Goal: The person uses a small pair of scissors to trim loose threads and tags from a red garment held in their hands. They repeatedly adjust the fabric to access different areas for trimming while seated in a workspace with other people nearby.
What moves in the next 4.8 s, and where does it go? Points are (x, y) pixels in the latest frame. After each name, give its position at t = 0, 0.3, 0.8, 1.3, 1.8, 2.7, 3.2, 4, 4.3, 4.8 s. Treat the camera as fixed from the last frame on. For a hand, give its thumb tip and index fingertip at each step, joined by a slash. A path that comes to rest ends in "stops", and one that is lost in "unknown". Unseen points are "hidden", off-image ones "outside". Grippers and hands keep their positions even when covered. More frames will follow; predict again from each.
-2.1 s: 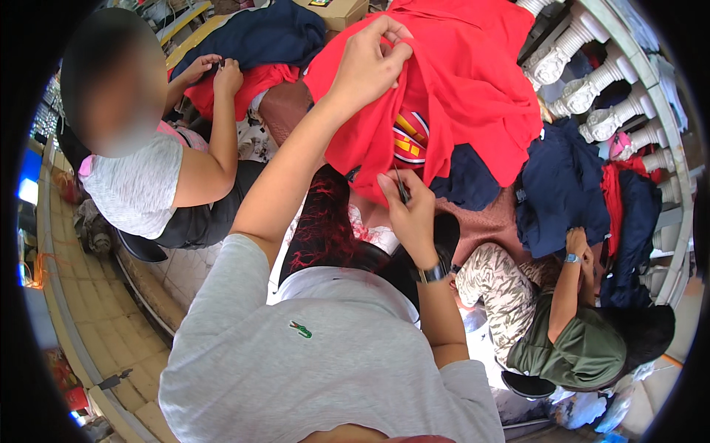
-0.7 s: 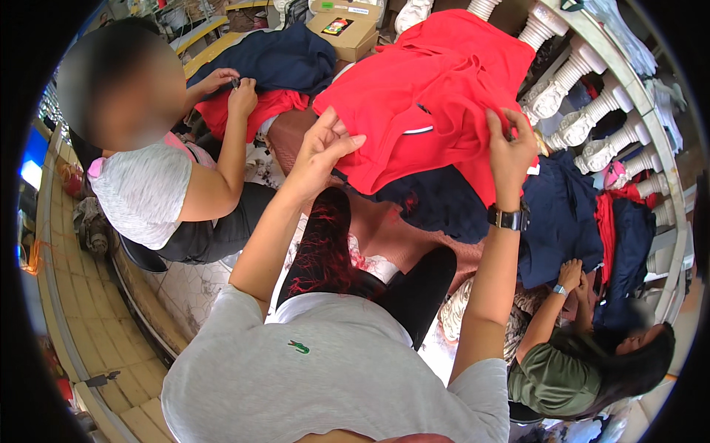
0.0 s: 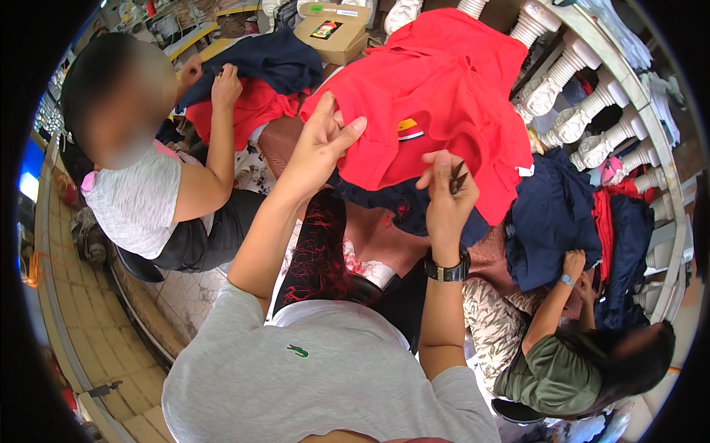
red sweatshirt: (422, 120) (431, 120) (435, 109) (426, 111) (419, 103) (425, 110) (419, 124) (412, 117) (418, 118) (422, 120)
small black thread snips: (455, 181) (433, 196) (476, 122) (480, 113) (481, 99) (501, 182) (478, 186) (517, 169) (514, 158) (504, 109)
left hand: (374, 132)/(357, 83) (372, 148)/(358, 58) (399, 73)/(402, 56) (397, 111)/(398, 107) (389, 104)/(412, 74) (322, 136)/(304, 145) (401, 220)/(419, 194) (322, 130)/(310, 123) (334, 121)/(337, 93) (368, 129)/(351, 99)
right hand: (433, 157)/(423, 159) (402, 173)/(420, 162) (457, 99)/(456, 100) (461, 90)/(467, 111) (467, 78)/(473, 104) (481, 167)/(490, 164) (454, 164)/(467, 152) (501, 156)/(504, 153) (500, 145)/(502, 143) (488, 103)/(491, 107)

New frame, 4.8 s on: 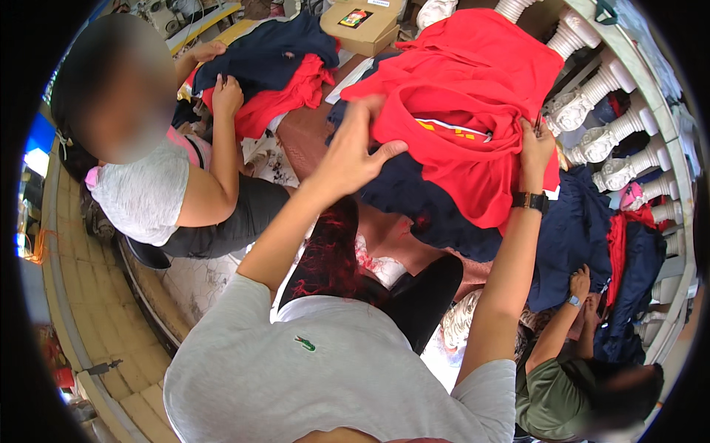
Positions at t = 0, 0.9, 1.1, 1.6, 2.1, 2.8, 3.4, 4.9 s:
red sweatshirt: (455, 131) (454, 135) (456, 133) (474, 106) (496, 65) (478, 150) (480, 139) (457, 140)
small black thread snips: (538, 126) (539, 129) (532, 129) (574, 167) (612, 191) (577, 199) (524, 212) (432, 222)
left hand: (397, 136)/(382, 101) (357, 154)/(357, 158) (334, 254)/(334, 256) outside unknown
right hand: (522, 118)/(525, 122) (521, 120)/(524, 125) (516, 118)/(519, 122) (549, 150)/(570, 131) (598, 166)/(600, 161) (559, 184)/(563, 180) (511, 191)/(530, 182) (424, 213)/(430, 197)

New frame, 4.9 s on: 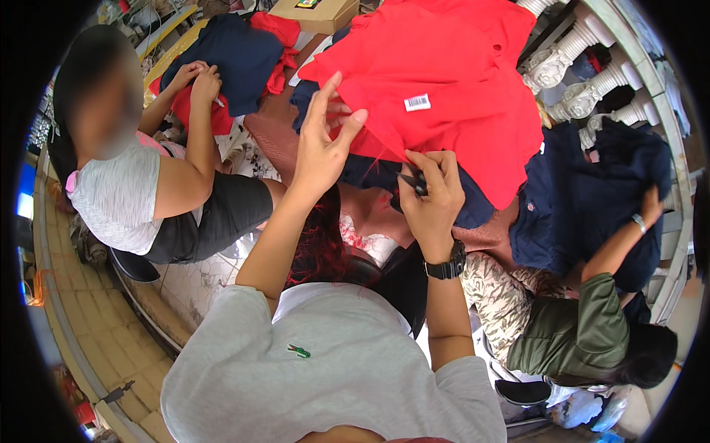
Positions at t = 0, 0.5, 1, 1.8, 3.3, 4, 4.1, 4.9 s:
red sweatshirt: (433, 94) (416, 94) (401, 91) (374, 90) (418, 94) (422, 94) stops
small black thread snips: (417, 183) (417, 194) (403, 200) (333, 239) (378, 186) (390, 207) (401, 207) (379, 189)
left hand: (364, 119)/(345, 82) (376, 163)/(359, 116) (333, 151)/(329, 119) (330, 193)/(303, 139) (346, 155)/(342, 141) (371, 171)/(368, 164) (366, 169)/(362, 161) (367, 165)/(364, 166)
right hand: (408, 174)/(412, 155) (393, 172)/(401, 173) (372, 183)/(382, 173) (308, 214)/(306, 201) (382, 159)/(377, 202) (392, 197)/(394, 233) (400, 184)/(393, 223) (388, 166)/(371, 201)

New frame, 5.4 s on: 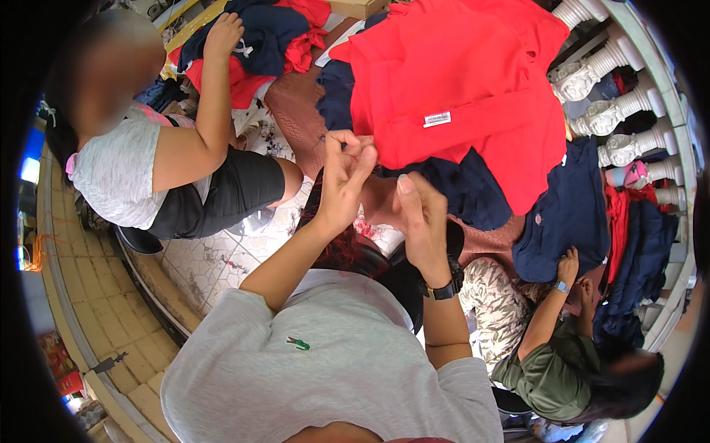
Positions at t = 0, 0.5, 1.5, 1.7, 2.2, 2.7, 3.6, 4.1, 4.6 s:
small black thread snips: (404, 198) (432, 174) (398, 196) (395, 194) (419, 192) (388, 192) (415, 182) (429, 162) (402, 189)
left hand: (376, 153)/(359, 143) (381, 164)/(375, 144) (388, 176)/(385, 173) (382, 169)/(373, 154) (381, 154)/(378, 145) (377, 158)/(376, 162) (390, 149)/(388, 128) (387, 152)/(389, 133) (391, 166)/(395, 152)
right hand: (397, 175)/(400, 203) (409, 160)/(405, 166) (408, 167)/(389, 204) (402, 176)/(398, 220) (400, 179)/(407, 182) (399, 172)/(377, 197) (393, 168)/(405, 155) (400, 152)/(404, 150) (394, 183)/(399, 161)

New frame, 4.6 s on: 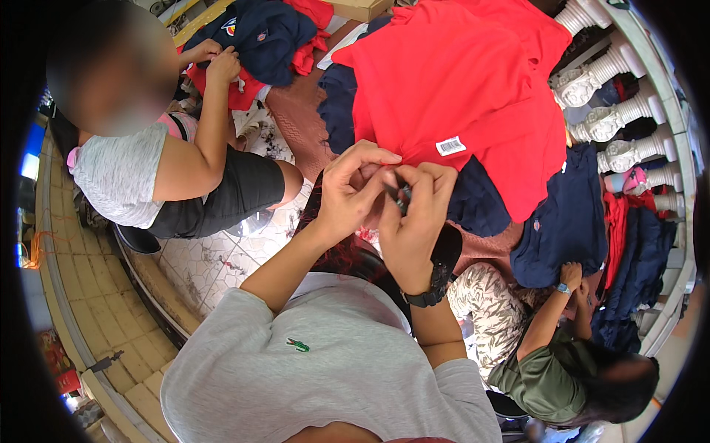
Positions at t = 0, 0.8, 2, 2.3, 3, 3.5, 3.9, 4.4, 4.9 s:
small black thread snips: (402, 197) (389, 187) (426, 206) (434, 202) (408, 191) (394, 179) (433, 182) (424, 178) (402, 192)
left hand: (391, 174)/(395, 160) (377, 164)/(376, 159) (397, 193)/(395, 153) (374, 161)/(369, 150) (363, 135)/(364, 139) (372, 156)/(370, 157) (391, 159)/(375, 135) (402, 163)/(406, 150) (388, 151)/(386, 152)
right hand: (393, 191)/(399, 169) (400, 162)/(375, 197) (403, 193)/(418, 176) (407, 189)/(418, 178) (382, 180)/(394, 173) (402, 150)/(384, 186) (405, 156)/(417, 154) (407, 159)/(418, 154) (415, 164)/(386, 189)

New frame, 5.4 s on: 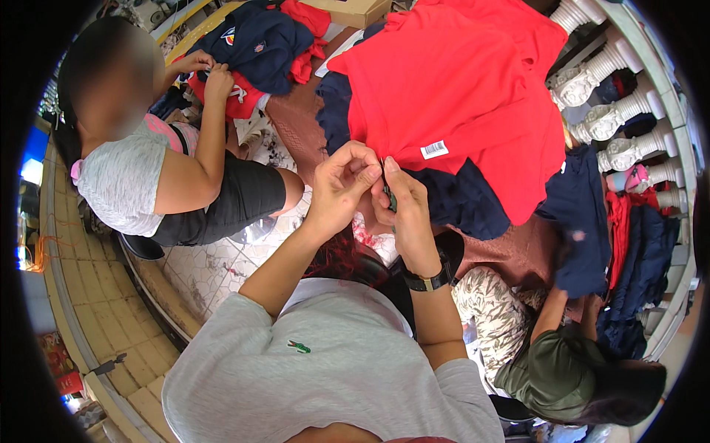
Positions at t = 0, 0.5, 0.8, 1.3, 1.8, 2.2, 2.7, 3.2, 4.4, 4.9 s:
red sweatshirt: (453, 106) (445, 109) (445, 105) (461, 105) (461, 107) (460, 105) (464, 107) (467, 104) (474, 99) (470, 99)
small black thread snips: (388, 188) (403, 197) (454, 173) (539, 177) (545, 156) (542, 149) (535, 144) (544, 179) (521, 157) (523, 164)
left hand: (381, 167)/(378, 164) (372, 163)/(366, 153) (389, 98)/(385, 94) (460, 106)/(463, 107) (485, 95)/(484, 104) (502, 104)/(500, 111) (515, 114)/(510, 120) (493, 177)/(477, 172) (503, 123)/(509, 100) (474, 164)/(477, 152)
right hand: (395, 159)/(378, 194) (379, 182)/(404, 177) (434, 147)/(444, 131) (528, 148)/(523, 173) (524, 129)/(517, 144) (537, 132)/(539, 131) (524, 139)/(533, 137) (539, 169)/(532, 157) (506, 138)/(502, 122) (509, 144)/(506, 127)

